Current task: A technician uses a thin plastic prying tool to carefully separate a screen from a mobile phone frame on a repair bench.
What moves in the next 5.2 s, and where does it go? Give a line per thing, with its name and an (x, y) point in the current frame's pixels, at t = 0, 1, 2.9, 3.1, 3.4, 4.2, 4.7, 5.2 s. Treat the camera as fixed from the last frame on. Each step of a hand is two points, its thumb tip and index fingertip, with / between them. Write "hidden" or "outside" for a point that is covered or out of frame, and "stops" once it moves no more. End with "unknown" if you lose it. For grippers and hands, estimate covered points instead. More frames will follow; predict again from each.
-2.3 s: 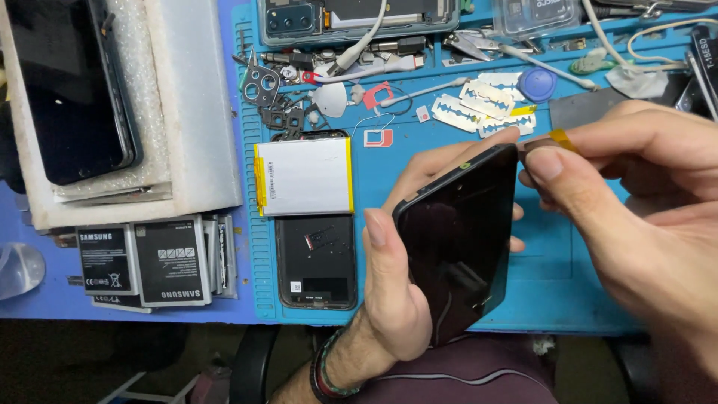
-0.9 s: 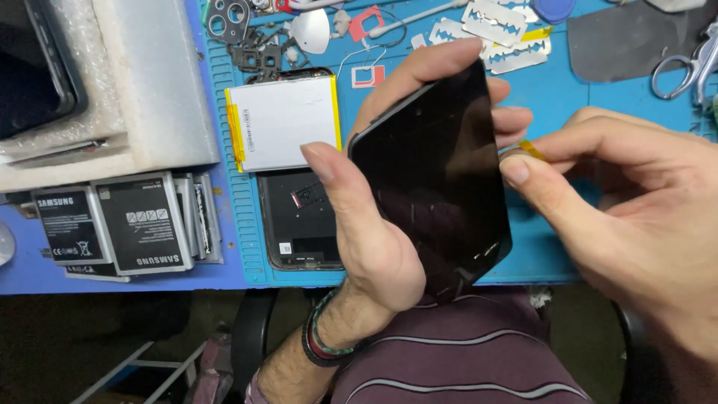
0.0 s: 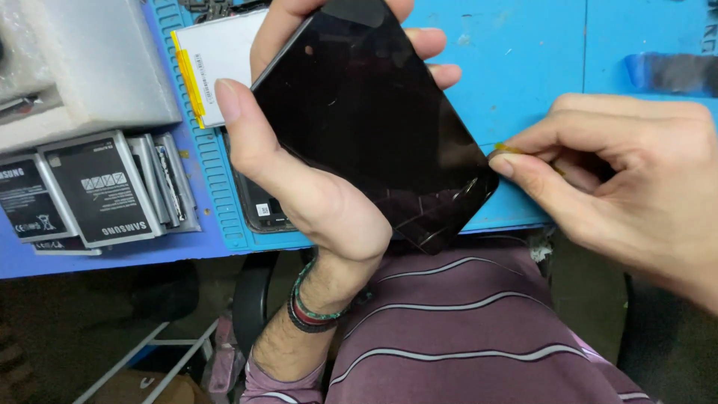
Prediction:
black smartphone with cracked screen: (376, 126) (362, 130) (408, 134) (400, 133) (387, 138) (372, 153) (389, 162) (421, 168)
thin prying blade with yellow tape: (507, 149) (501, 166) hidden (512, 121) (507, 157) (513, 190) (641, 44) (582, 40)
left hand: (225, 88)/outside (212, 109)/(315, 1) (264, 86)/outside (250, 95)/outside (245, 105)/(398, 18) (227, 134)/(348, 22) (232, 126)/outside unknown

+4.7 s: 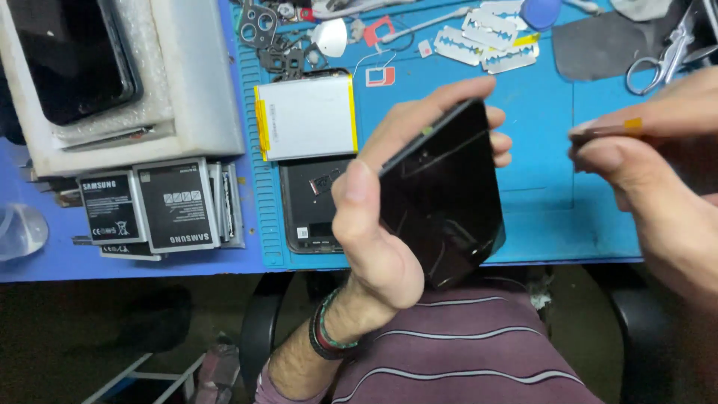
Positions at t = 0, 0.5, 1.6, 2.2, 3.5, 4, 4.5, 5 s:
black smartphone with cracked screen: (445, 196) (481, 199) (577, 201) (562, 182) (565, 212) (587, 204) (591, 197) (598, 187)
thin prying blade with yellow tape: (617, 128) (575, 124) (659, 165) (671, 136) (607, 174) (710, 164) (696, 156) (697, 138)
left hand: (357, 165)/(484, 94) (397, 189)/(527, 111) (513, 222)/(626, 145) (534, 122)/(649, 164) (568, 150)/(625, 229) (567, 154)/(672, 224) (571, 148)/(689, 211) (576, 139)/(676, 210)
right hand: (578, 137)/(581, 131) (573, 134)/(571, 133) (661, 173)/(647, 139) (687, 152)/(671, 107) (651, 216)/(593, 143) (683, 152)/(699, 160) (707, 180)/(685, 123) (701, 153)/(671, 120)

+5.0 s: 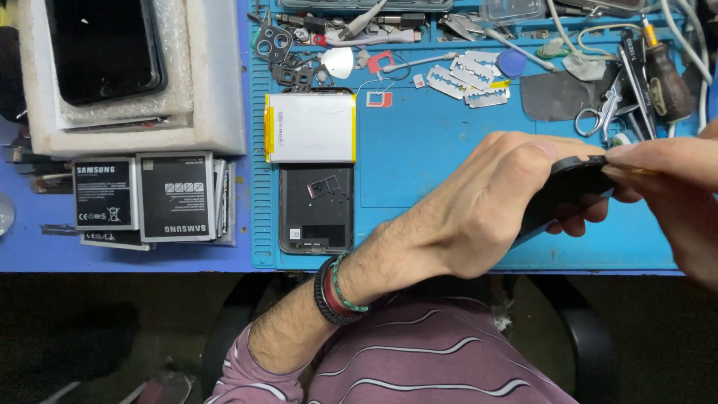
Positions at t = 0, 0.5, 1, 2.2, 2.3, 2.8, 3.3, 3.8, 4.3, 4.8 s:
black smartphone with cracked screen: (567, 189) (581, 172) (613, 192) (464, 220) (467, 218) (483, 212) (472, 216) (471, 217) (494, 209) (476, 177)
thin prying blade with yellow tape: (630, 171) (629, 153) (708, 123) (526, 177) (528, 176) (535, 179) (520, 203) (517, 237) (574, 191) (573, 177)
left hand: (554, 147)/(621, 211) (577, 130)/(614, 209) (569, 247)/(588, 140) (475, 255)/(457, 180) (478, 254)/(459, 180) (480, 241)/(470, 179) (477, 248)/(456, 184) (477, 251)/(454, 184) (462, 201)/(483, 174) (516, 208)/(559, 156)
right hand: (634, 183)/(612, 156) (638, 162)/(610, 138) (670, 134)/(680, 132) (515, 174)/(525, 186) (516, 174)/(527, 185) (526, 175)/(529, 174) (513, 201)/(516, 209) (509, 233)/(515, 244) (564, 193)/(560, 187) (527, 218)/(523, 211)

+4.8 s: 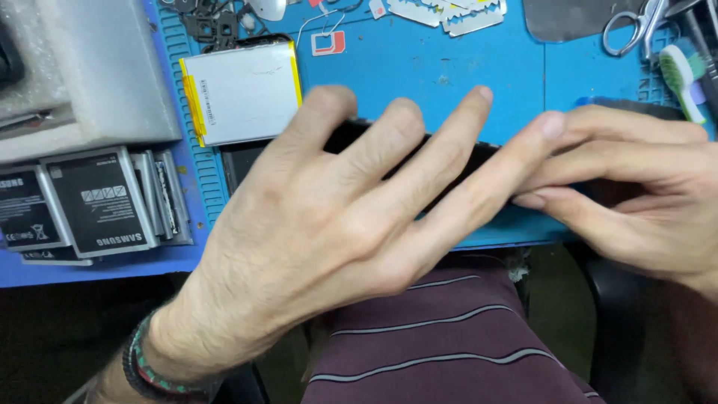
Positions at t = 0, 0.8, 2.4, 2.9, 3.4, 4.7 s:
black smartphone with cracked screen: (424, 155) (368, 133) (389, 167) (387, 153) (376, 158) (383, 155)
thin prying blade with yellow tape: (584, 123) (576, 86) hidden hidden (526, 82) (490, 180)
left hand: (484, 194)/(545, 113) (198, 73)/outside (246, 142)/(466, 32) (249, 138)/(464, 29) (237, 143)/(461, 30) (242, 138)/(423, 34)
right hand: (521, 184)/(516, 175) (550, 85)/(545, 87) unknown

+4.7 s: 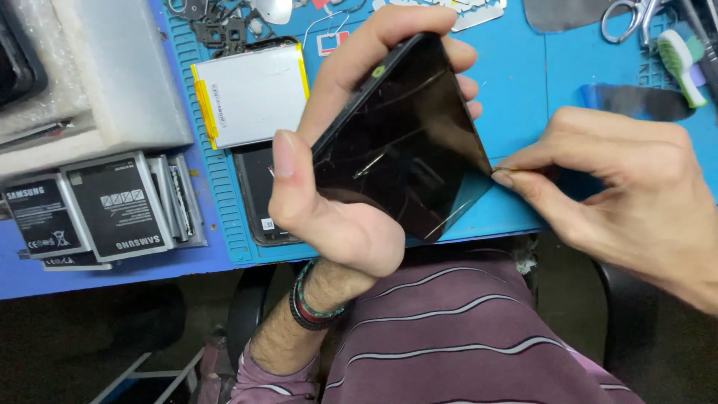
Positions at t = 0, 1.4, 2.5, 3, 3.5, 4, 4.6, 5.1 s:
black smartphone with cracked screen: (406, 144) (390, 144) (404, 149) (409, 153) (407, 156) (406, 163) (407, 154) (406, 144)
thin prying blade with yellow tape: (501, 169) (501, 137) (478, 90) (471, 45) (471, 11) (481, 13) (491, 86) (508, 162)
left hand: (277, 132)/(440, 28) (268, 127)/(417, 25) (274, 113)/(411, 14) (291, 117)/(430, 27) (294, 120)/(432, 29) (289, 127)/(449, 31) (286, 120)/(429, 26) (285, 119)/(402, 33)
right hand: (501, 165)/(508, 176) (488, 120)/(497, 136) (465, 73)/(480, 103) (457, 33)/(469, 58) outside/(472, 28) (459, 4)/(478, 28) (475, 76)/(495, 101) (503, 159)/(513, 169)

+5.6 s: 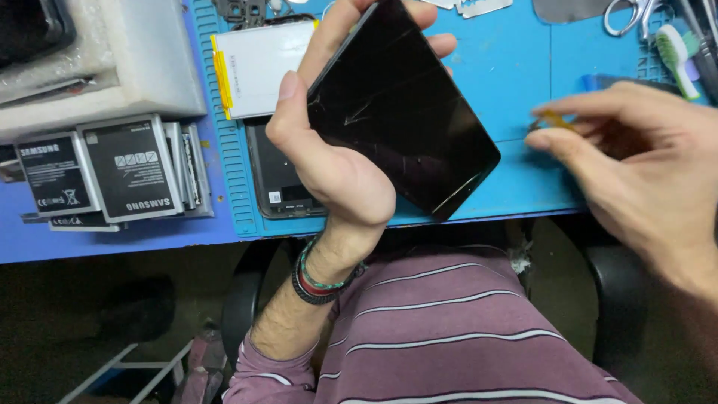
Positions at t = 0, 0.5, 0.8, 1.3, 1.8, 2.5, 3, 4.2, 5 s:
black smartphone with cracked screen: (402, 112) (405, 103) (408, 102) (407, 107) (405, 102) (409, 104) (414, 105) (425, 111) (429, 106)
thin prying blade with yellow tape: (547, 118) (518, 139) (513, 141) (510, 150) (510, 130) (494, 79) (495, 53) outside (498, 8)
left hand: (289, 74)/outside (299, 72)/(389, 7) (297, 70)/(386, 3) (299, 67)/outside (300, 64)/outside (303, 56)/outside (309, 61)/outside (325, 66)/(409, 3) (331, 56)/outside
right hand: (525, 131)/(538, 109) (513, 137)/(519, 143) (513, 136)/(520, 145) (507, 141)/(515, 147) (502, 124)/(511, 136) (481, 70)/(499, 90) (476, 45)/(493, 65) outside (471, 3)/(502, 35)

